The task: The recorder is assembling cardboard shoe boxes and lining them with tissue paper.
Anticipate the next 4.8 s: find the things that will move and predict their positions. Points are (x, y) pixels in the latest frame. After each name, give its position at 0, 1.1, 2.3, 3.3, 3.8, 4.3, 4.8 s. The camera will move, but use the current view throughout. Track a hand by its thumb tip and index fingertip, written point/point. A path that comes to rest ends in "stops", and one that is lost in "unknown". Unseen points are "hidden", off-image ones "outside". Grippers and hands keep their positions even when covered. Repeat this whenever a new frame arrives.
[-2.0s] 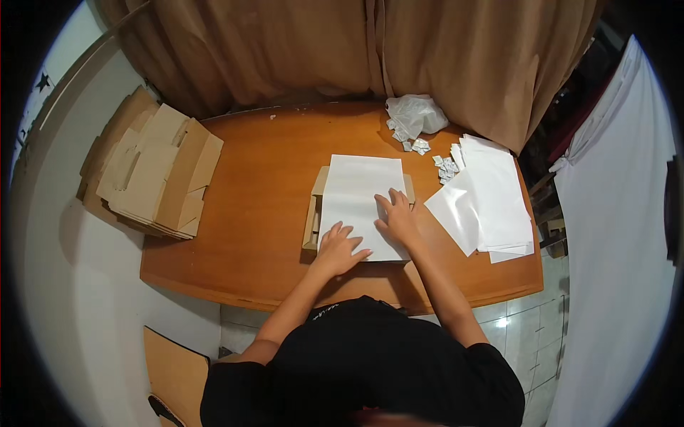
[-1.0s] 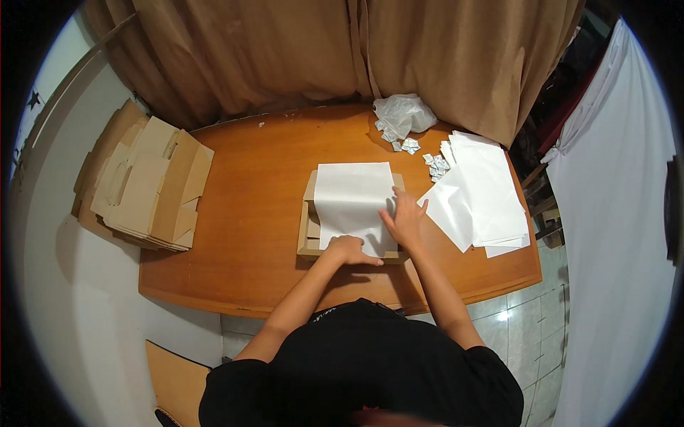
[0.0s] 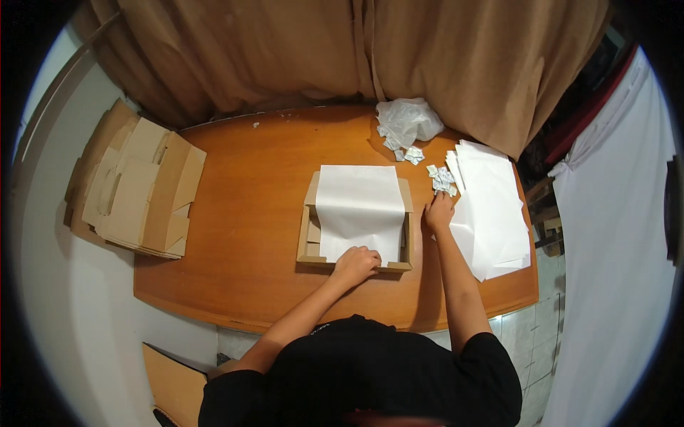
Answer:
brown cardboard shoe box: (355, 226) (361, 225) (361, 240) stops
white tissue paper sheet: (360, 211) (360, 213) (366, 214) (366, 243) (361, 246) stops
small silica gel packet: (441, 191) (348, 282) stops
left hand: (373, 272)/(375, 267) (322, 241)/(315, 224) (325, 225)/(308, 205) (313, 229)/(310, 218) (316, 239)/(303, 215) (314, 243)/(308, 225) (322, 251)/(311, 223)
right hand: (428, 204)/(439, 191) (398, 187)/(406, 181) (393, 191)/(401, 181) (413, 223)/(406, 217) (410, 231)/(413, 209) (406, 239)/(415, 213) (390, 253)/(408, 218)

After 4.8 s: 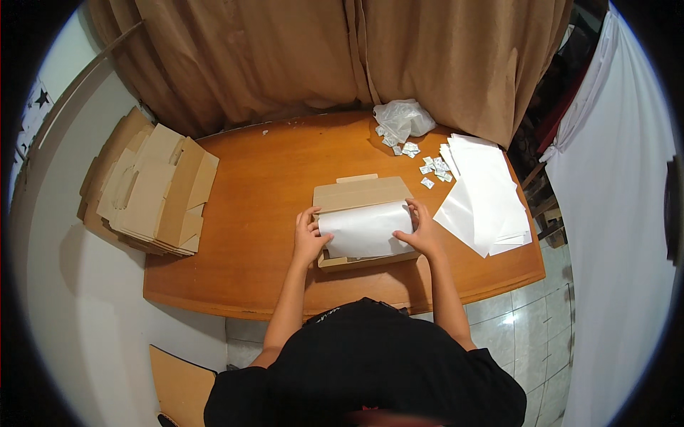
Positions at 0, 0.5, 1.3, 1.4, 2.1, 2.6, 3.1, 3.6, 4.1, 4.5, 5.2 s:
brown cardboard shoe box: (364, 223) (364, 223) (365, 218) (363, 213) (361, 219) (360, 216) (356, 215) (315, 251) (312, 257) (245, 347) hidden
left hand: (332, 235)/(321, 209) (323, 236)/(313, 216) (337, 264)/(328, 247) (330, 254)/(323, 239) (320, 235)/(311, 222) (341, 238)/(306, 220) (341, 235)/(317, 222) (272, 243)/(257, 244) (298, 284)/(294, 280) (263, 381)/(258, 366) unknown
right hand: (396, 233)/(409, 200) (393, 238)/(409, 203) (405, 207)/(413, 206) (406, 203)/(411, 204) (440, 196)/(418, 196) (386, 237)/(401, 217) (380, 237)/(389, 223) (352, 291)/(351, 265) (332, 291)/(340, 258) (311, 377)/(271, 344) unknown

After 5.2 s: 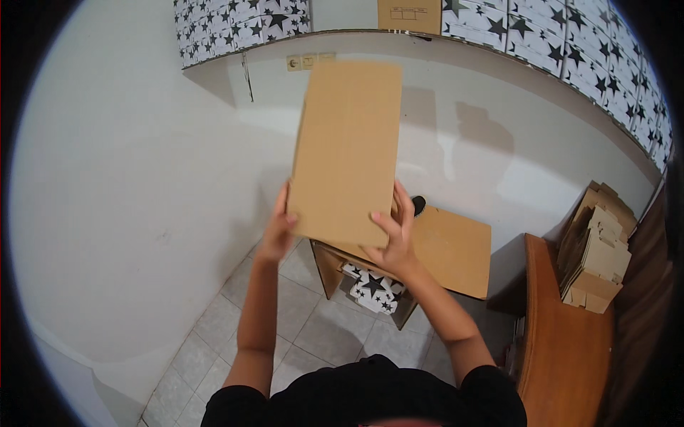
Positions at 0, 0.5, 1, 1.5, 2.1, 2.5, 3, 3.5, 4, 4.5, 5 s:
brown cardboard shoe box: (345, 153) (308, 25) (341, 9) (358, 16) (354, 14) (354, 14) hidden hidden hidden hidden hidden
brown cardboard shoe box: (600, 278) (600, 278) (600, 278) (600, 278) (600, 278) (600, 278) (600, 278) (593, 278) (593, 283) (608, 327) (613, 387)
left hand: (294, 215)/(297, 179) (259, 29)/(270, 25) (321, 12)/outside (342, 15)/outside (350, 6)/outside (511, 163)/(515, 135) (532, 361)/(539, 350) (568, 300)/(568, 289) (578, 289)/(574, 283) (593, 327)/(595, 319) (571, 396)/(565, 402)
right hand: (360, 234)/(373, 211) (327, 39)/(333, 3) (350, 9)/outside (371, 8)/outside (396, 32)/(390, 4) (520, 184)/(523, 169) (545, 363)/(554, 358) (556, 337)/(559, 336) (565, 332)/(567, 331) (578, 374)/(573, 377) outside

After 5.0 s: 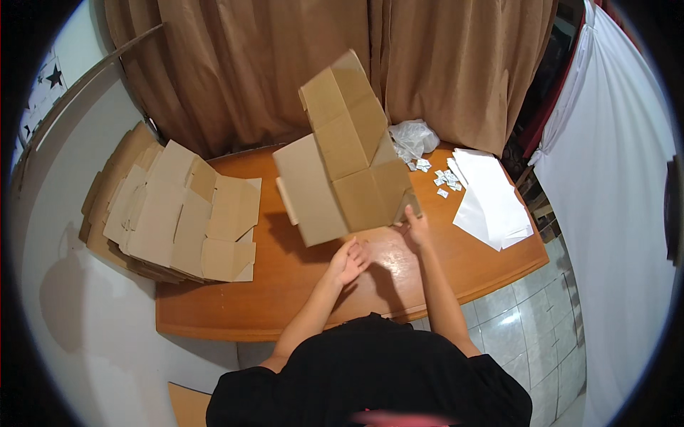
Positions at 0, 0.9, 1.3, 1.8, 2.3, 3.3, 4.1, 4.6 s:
brown cardboard shoe box: (347, 160) (390, 229) (400, 229) (404, 228) (395, 236) stops
left hand: (352, 239)/(357, 237) (328, 247)/(320, 234) (316, 239)/(310, 229) (329, 249)/(328, 233) (358, 264)/(324, 242) (373, 274)/(352, 236) (381, 280)/(353, 238) (343, 244)/(323, 241)
right hand: (409, 205)/(402, 198) (423, 200)/(419, 197) (434, 194)/(439, 185) (423, 228)/(433, 213) (431, 232)/(430, 214) (459, 228)/(460, 236) (416, 246)/(429, 218) (407, 241)/(421, 210)

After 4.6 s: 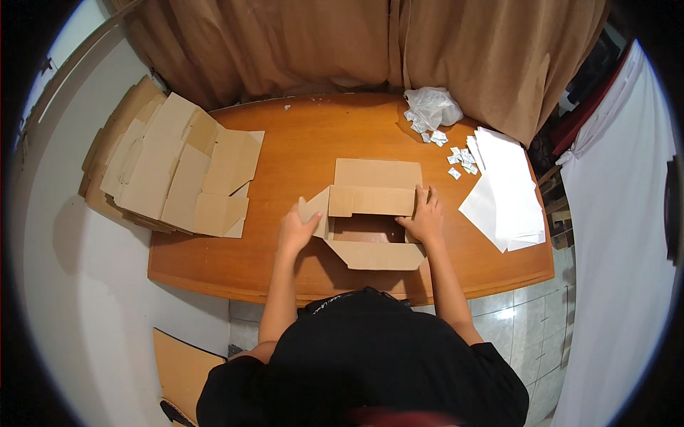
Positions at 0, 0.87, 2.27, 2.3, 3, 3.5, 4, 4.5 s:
brown cardboard shoe box: (373, 222) (375, 223) (371, 199) (368, 194) (379, 177) (391, 182) stops
left hand: (324, 214)/(307, 207) (357, 283)/(365, 243) (337, 221)/(321, 206) (336, 215)/(317, 198) (409, 243)/(422, 225) (388, 190)/(393, 159) (395, 207)/(391, 169) (394, 209)/(393, 171)
right hand: (401, 219)/(422, 187) (403, 210)/(422, 187) (411, 202)/(428, 188) (410, 200)/(428, 186) (426, 202)/(420, 200) (435, 209)/(428, 204) (463, 209)/(464, 196) (469, 205)/(469, 198)

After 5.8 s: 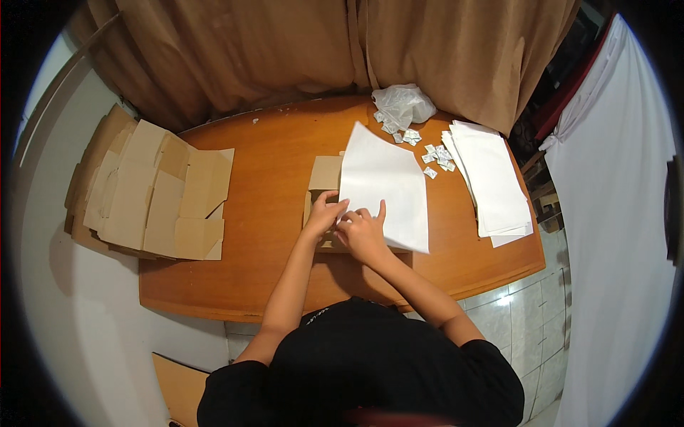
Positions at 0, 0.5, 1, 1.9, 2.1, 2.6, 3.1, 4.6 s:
white tissue paper sheet: (384, 192) (363, 207) (358, 198) (361, 194) (366, 181) (360, 178) (358, 182) (357, 200)
small silica gel packet: (431, 172) (431, 172) (431, 172) (431, 170) (429, 172) (401, 188) (360, 212) (360, 212)
left hand: (346, 200)/(338, 195) (324, 210)/(314, 197) (383, 250)/(363, 232) (360, 247)/(366, 244) (361, 233)/(368, 233) (363, 230)/(370, 228) (363, 240)/(367, 236) (318, 184)/(314, 177)
right hand: (339, 234)/(343, 228) (372, 201)/(373, 188) (374, 204)/(371, 188) (410, 174)/(418, 164) (424, 171)/(431, 166) (427, 188)/(427, 179) (388, 187)/(390, 171) (397, 186)/(396, 181)

